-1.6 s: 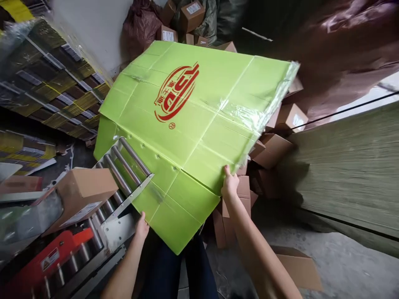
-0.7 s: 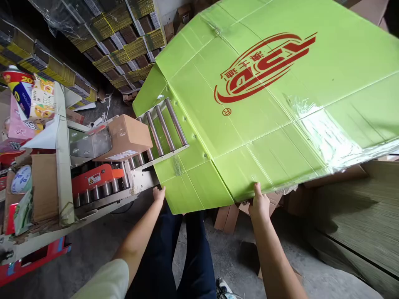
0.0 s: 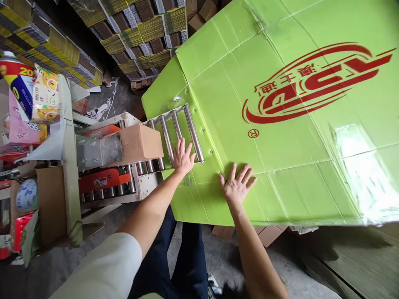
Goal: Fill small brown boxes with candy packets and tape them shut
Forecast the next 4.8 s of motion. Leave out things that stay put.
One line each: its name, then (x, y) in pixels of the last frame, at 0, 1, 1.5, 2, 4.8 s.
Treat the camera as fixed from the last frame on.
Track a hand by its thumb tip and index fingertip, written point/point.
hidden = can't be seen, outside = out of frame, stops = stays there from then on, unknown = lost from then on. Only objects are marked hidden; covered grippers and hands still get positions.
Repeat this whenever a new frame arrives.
large green flattened cardboard sheet with red logo: (277, 123) (270, 126) (264, 124) stops
left hand: (195, 153)/(192, 142) (191, 155)/(190, 144) (193, 149)/(190, 136) (191, 142)/(193, 132) (56, 286)/(62, 281)
right hand: (221, 173)/(236, 162) (223, 187)/(235, 177) (213, 171)/(221, 160) (197, 143)/(203, 136) outside

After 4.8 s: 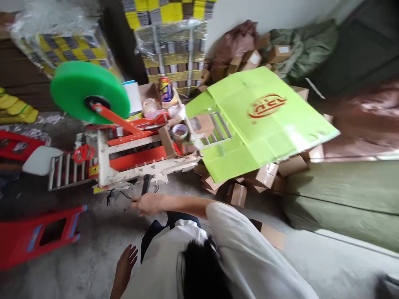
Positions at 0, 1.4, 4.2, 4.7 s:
left hand: (130, 247)/(133, 244) (19, 277)/(36, 276) (35, 145)/(50, 148) (7, 158)/(18, 162)

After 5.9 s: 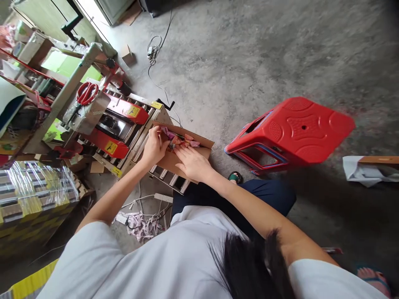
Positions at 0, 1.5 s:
small brown box filled with candy packets: (181, 154) (173, 147)
right hand: (175, 164)/(173, 150) (177, 152)/(171, 155)

